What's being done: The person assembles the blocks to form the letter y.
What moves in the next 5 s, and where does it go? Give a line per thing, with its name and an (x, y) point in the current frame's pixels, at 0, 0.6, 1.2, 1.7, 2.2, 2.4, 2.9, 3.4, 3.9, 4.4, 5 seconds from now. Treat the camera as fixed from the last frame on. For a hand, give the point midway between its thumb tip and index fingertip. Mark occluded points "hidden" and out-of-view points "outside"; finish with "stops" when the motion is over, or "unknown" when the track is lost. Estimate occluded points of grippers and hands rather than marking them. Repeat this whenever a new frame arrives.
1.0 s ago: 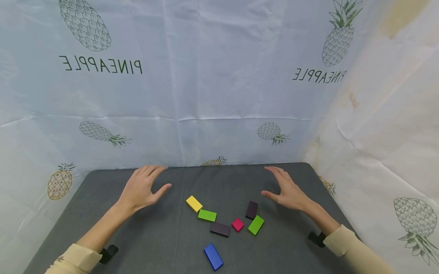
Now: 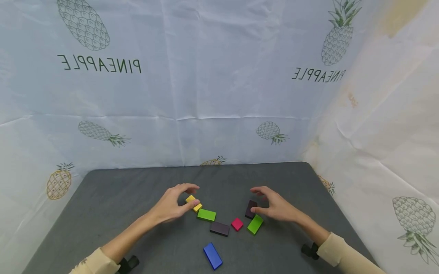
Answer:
left hand: (197, 198) (220, 218) (236, 227) stops
right hand: (252, 203) (251, 208) (250, 210) (249, 212) (249, 211) (247, 211) (243, 214) (243, 214) (244, 214) stops

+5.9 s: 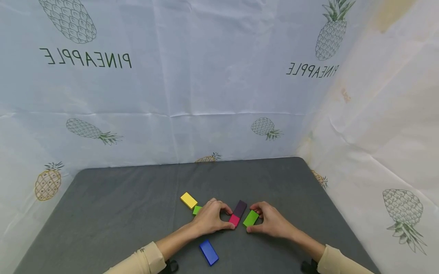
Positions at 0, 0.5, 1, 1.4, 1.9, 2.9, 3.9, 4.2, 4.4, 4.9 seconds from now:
green block: (251, 219) (251, 218) (252, 200) (250, 194) (248, 194) stops
right hand: (249, 223) (249, 222) (251, 204) (249, 196) (247, 196) stops

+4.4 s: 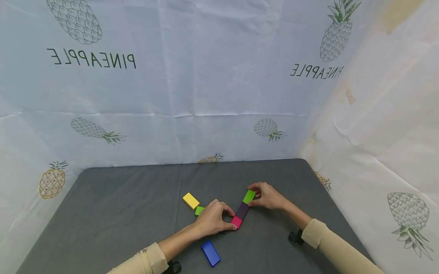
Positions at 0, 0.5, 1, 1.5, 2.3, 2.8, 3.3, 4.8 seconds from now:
dark purple block: hidden hidden hidden (220, 225) (219, 226) (222, 218) (224, 215) (225, 215)
left hand: (235, 226) (235, 226) (233, 225) (224, 230) (223, 232) (227, 224) (228, 221) (230, 220)
right hand: (248, 199) (248, 199) (249, 197) (249, 196) (237, 210) (235, 217) stops

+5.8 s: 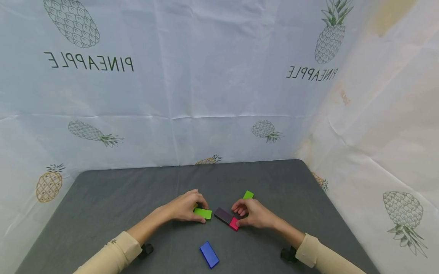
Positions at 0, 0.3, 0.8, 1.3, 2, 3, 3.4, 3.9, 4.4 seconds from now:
green block: (203, 214) (204, 213) (207, 208) (209, 206) stops
left hand: (205, 219) (206, 218) (210, 213) (212, 211) (213, 211) (215, 224) (212, 245) (208, 255) (207, 256)

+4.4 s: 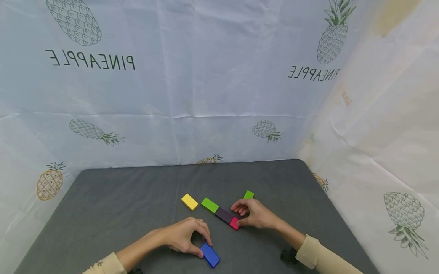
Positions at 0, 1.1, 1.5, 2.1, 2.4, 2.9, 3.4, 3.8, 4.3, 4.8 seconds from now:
blue block: (210, 255) (219, 232) (219, 230) (219, 230) (220, 230) (221, 230) (221, 230) (221, 234) stops
left hand: (207, 256) (216, 237) (216, 236) (223, 233) (225, 234) (225, 236) (226, 236) (223, 241) stops

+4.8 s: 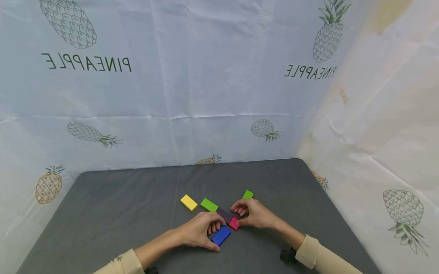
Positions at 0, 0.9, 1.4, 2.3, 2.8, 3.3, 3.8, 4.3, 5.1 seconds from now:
yellow block: (189, 202) (189, 202) (189, 202) (189, 202) (189, 202) (189, 202) (188, 202) (194, 207) (207, 254)
left hand: (223, 242) (228, 243) (228, 244) (229, 244) (214, 220) (193, 204) (189, 207) (195, 211) (211, 258)

